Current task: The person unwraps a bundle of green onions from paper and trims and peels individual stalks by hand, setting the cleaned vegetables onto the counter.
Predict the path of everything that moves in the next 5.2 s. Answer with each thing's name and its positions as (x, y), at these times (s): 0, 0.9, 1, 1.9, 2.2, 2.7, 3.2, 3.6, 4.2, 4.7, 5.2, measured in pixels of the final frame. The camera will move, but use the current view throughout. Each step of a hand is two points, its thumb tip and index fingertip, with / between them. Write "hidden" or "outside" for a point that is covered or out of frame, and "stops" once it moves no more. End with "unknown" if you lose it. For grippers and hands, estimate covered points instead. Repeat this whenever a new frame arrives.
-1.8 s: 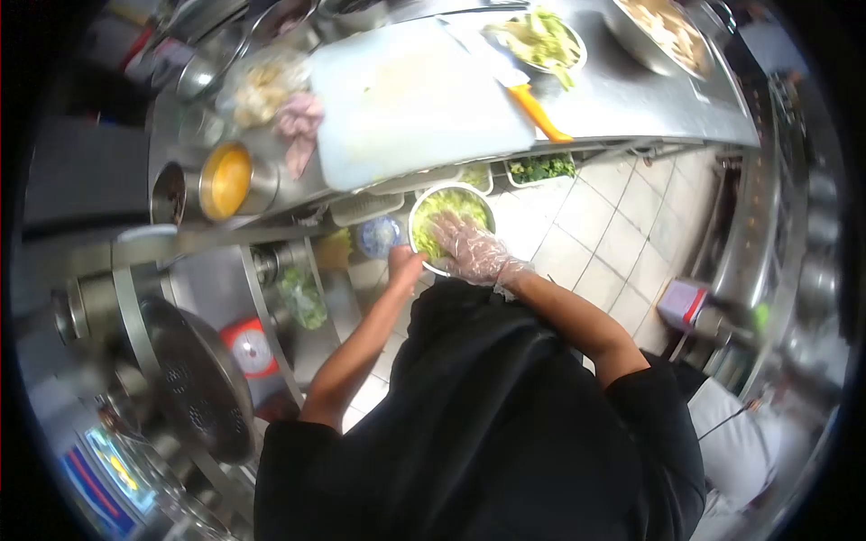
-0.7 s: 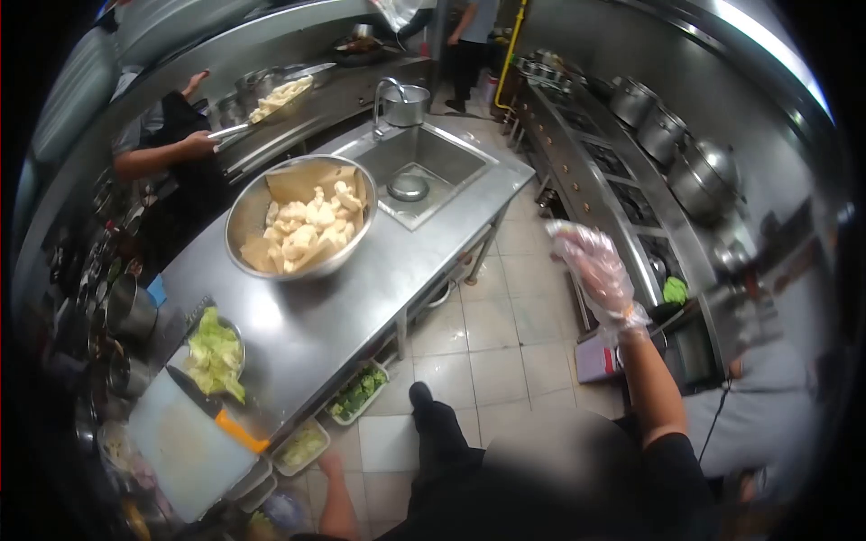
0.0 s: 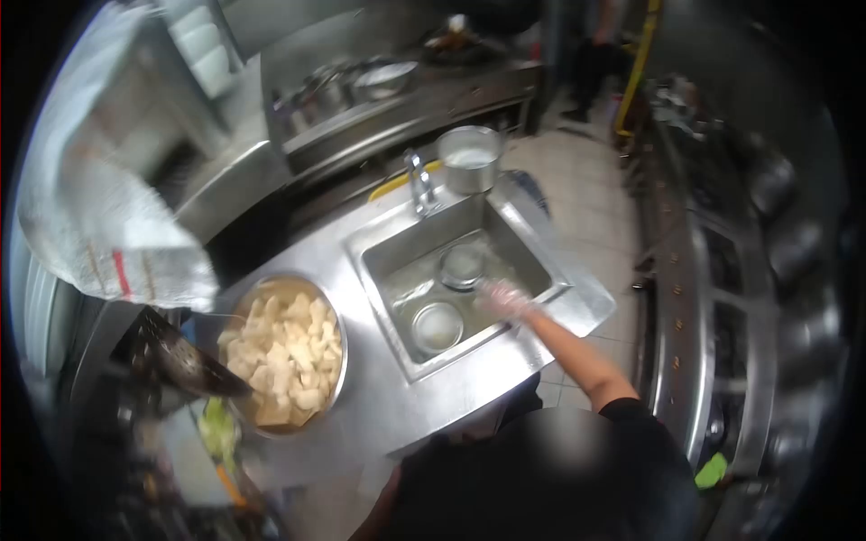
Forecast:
brown wrapping paper: (250, 505) (250, 505) (250, 505) (250, 505) (250, 505) (250, 505) (250, 505) (250, 505) (254, 501) (258, 498) (267, 537)
left hand: (405, 445)/(414, 446) (577, 452)/(577, 449) (580, 448)/(580, 449) (562, 450)/(556, 448) (530, 472)/(524, 470) unknown
right hand: (477, 302)/(478, 281) (440, 265)/(430, 274) (433, 276)/(425, 281) (473, 226)/(467, 237) (472, 287)/(460, 286) (366, 459)/(354, 449) outside outside (246, 515)/(241, 508) (247, 510)/(244, 504) (255, 530)/(252, 525)

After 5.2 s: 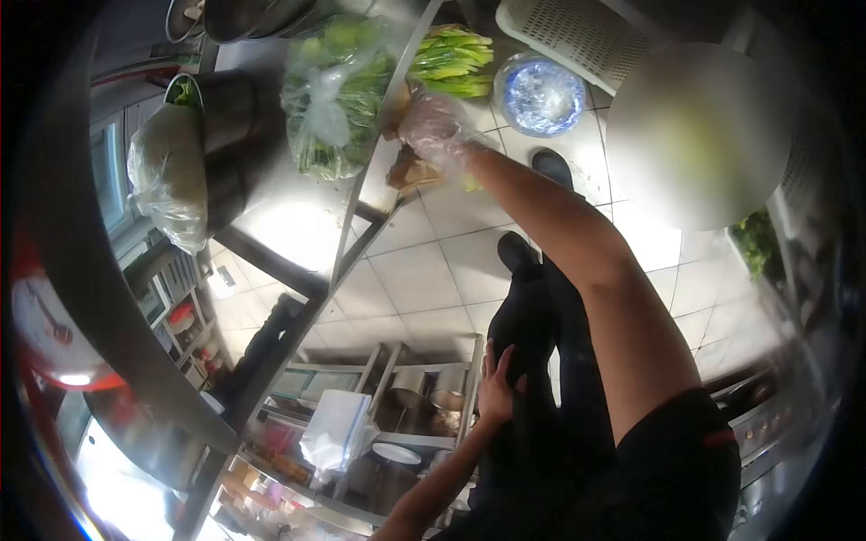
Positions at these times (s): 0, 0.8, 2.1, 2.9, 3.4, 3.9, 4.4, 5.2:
bundle of green onions: (447, 61) (426, 111) (423, 113) (422, 129) (426, 124) (424, 124) (485, 223) hidden
brown wrapping paper: (410, 151) (413, 160) (414, 155) (412, 147) (416, 170) (420, 157) (444, 219) hidden
left hand: (526, 377)/(511, 344) (396, 133)/(396, 130) (403, 128)/(404, 123) (377, 125)/(395, 113) (400, 149)/(401, 141) (381, 125)/(399, 115) (485, 255)/(493, 241) unknown
right hand: (412, 125)/(412, 102) (467, 121)/(481, 104) (436, 54)/(438, 42) (386, 101)/(387, 89) (407, 88)/(406, 68) (397, 103)/(388, 90) (502, 242)/(503, 198) unknown

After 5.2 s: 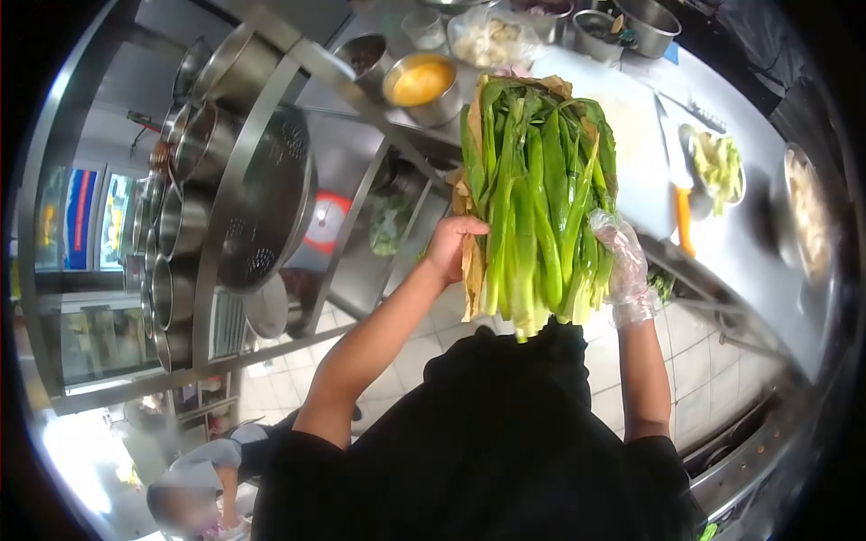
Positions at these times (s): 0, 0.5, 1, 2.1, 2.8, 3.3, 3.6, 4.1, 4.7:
bundle of green onions: (539, 203) (566, 185) (556, 182) (573, 199) (593, 201) stops
brown wrapping paper: (474, 223) (493, 183) (489, 192) (512, 177) (515, 173) (510, 171) (499, 171) (536, 154) (525, 155)
green onion stalk: hidden (505, 146) (507, 156) (478, 167) (481, 160) (479, 164) (515, 88) (642, 3) (494, 22)
left hand: (480, 225)/(511, 206) (501, 186)/(504, 182) (504, 201)/(505, 178) (466, 188)/(484, 185) (465, 177)/(486, 181) (460, 183)/(473, 181) (451, 174)/(463, 172) (519, 176)/(515, 171) outside
right hand: (599, 225)/(591, 196) (612, 193)/(631, 167) (609, 195)/(605, 161) (600, 162)/(593, 148) (682, 175)/(674, 157) (554, 120)/(556, 91) (549, 55)/(536, 54) (654, 7)/(639, 14) (668, 155)/(653, 163)

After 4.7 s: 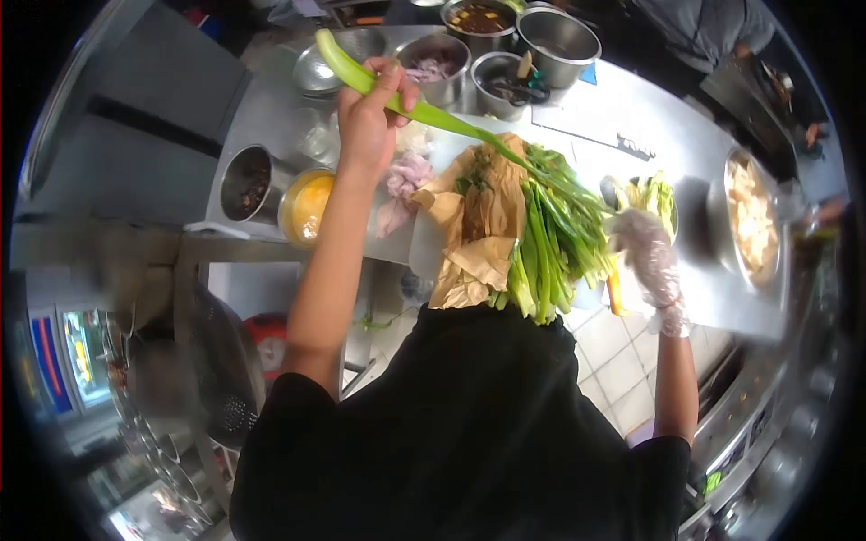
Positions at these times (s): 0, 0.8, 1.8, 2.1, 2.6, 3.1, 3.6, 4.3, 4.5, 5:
green onion stalk: (433, 116) (701, 251) stops
green onion stalk: hidden hidden (503, 119) (470, 162) (531, 159) (694, 254) (700, 252) (700, 276) stops
left hand: (392, 62)/(401, 72) (609, 227)/(619, 224) (493, 52)/(497, 58) (525, 104)/(524, 113) (550, 145)/(552, 147) (707, 272)/(703, 256) (662, 215)/(669, 187) (554, 237)/(574, 230) (572, 251)/(585, 246) outside/(588, 4)
right hand: (630, 216)/(614, 221) (698, 272)/(705, 256) (536, 122)/(520, 105) (571, 121)/(553, 109) (664, 191)/(670, 180) (717, 302)/(711, 273) (698, 286)/(711, 267) (630, 240)/(623, 230) (631, 227)/(625, 213) (672, 144)/(639, 96)

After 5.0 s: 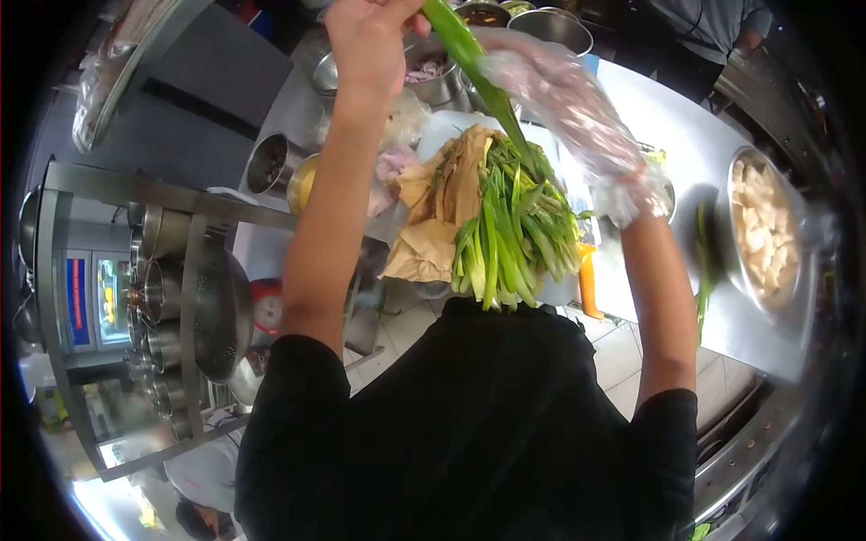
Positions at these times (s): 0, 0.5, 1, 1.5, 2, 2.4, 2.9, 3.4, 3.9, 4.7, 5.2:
green onion stalk: (476, 70) (424, 64) (450, 91) (567, 132) (484, 176) (693, 238) (698, 256) stops
green onion stalk: hidden hidden hidden hidden hidden hidden hidden (432, 123) (649, 184) hidden hidden
pair of thick green onion stalks: hidden hidden hidden hidden hidden hidden hidden hidden hidden (473, 90) (428, 95)
left hand: outside (367, 20)/(372, 16) (418, 48)/(413, 39) (462, 97)/(428, 78) (471, 155)/(470, 145) (470, 267)/(498, 259) (503, 227)/(515, 224) (416, 93)/(419, 90) (550, 196)/(562, 182) (464, 40)/(462, 15) (343, 64)/(351, 36)
right hand: (501, 79)/(492, 50) (518, 121)/(499, 129) (533, 178)/(533, 185) (530, 204)/(541, 203) (561, 194)/(561, 158) (676, 260)/(682, 239) (606, 223)/(614, 199) (555, 230)/(551, 233) (659, 236)/(667, 214) (622, 190)/(624, 167) (545, 132)/(533, 105)

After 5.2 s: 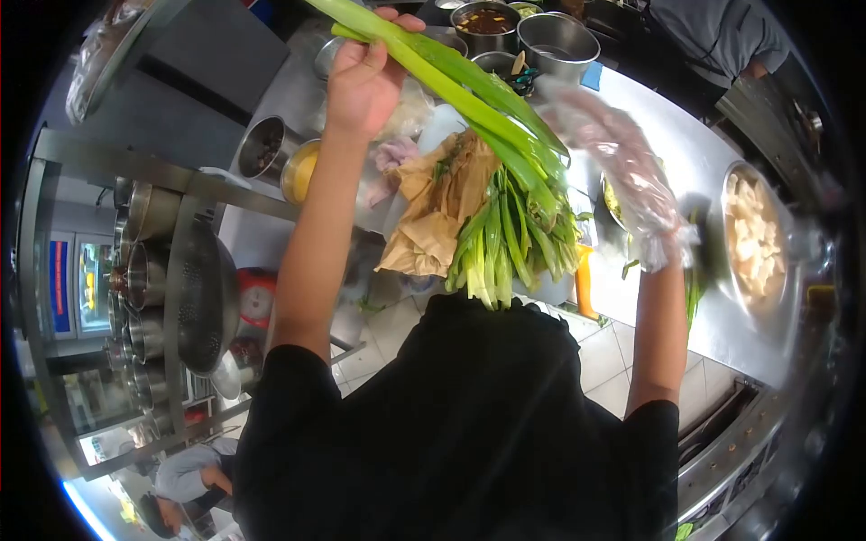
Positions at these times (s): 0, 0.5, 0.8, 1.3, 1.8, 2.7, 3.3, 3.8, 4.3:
pair of thick green onion stalks: (453, 84) (459, 105) (401, 96) (460, 85) (526, 93) (595, 182) (563, 191) (609, 204) (694, 279)
left hand: (371, 42)/(381, 15) (456, 98)/(466, 80) (379, 97)/(370, 68) (441, 69)/(435, 42) (509, 82)/(509, 62) (606, 149)/(604, 140) (587, 163)/(577, 162) (631, 192)/(623, 189) (718, 237)/(716, 246)
right hand: (577, 131)/(562, 105) (547, 131)/(549, 127) (593, 138)/(592, 135) (597, 163)/(588, 133) (702, 161)/(686, 114) (621, 163)/(621, 161) (676, 168)/(675, 161) (644, 222)/(644, 190) (693, 328)/(697, 318)

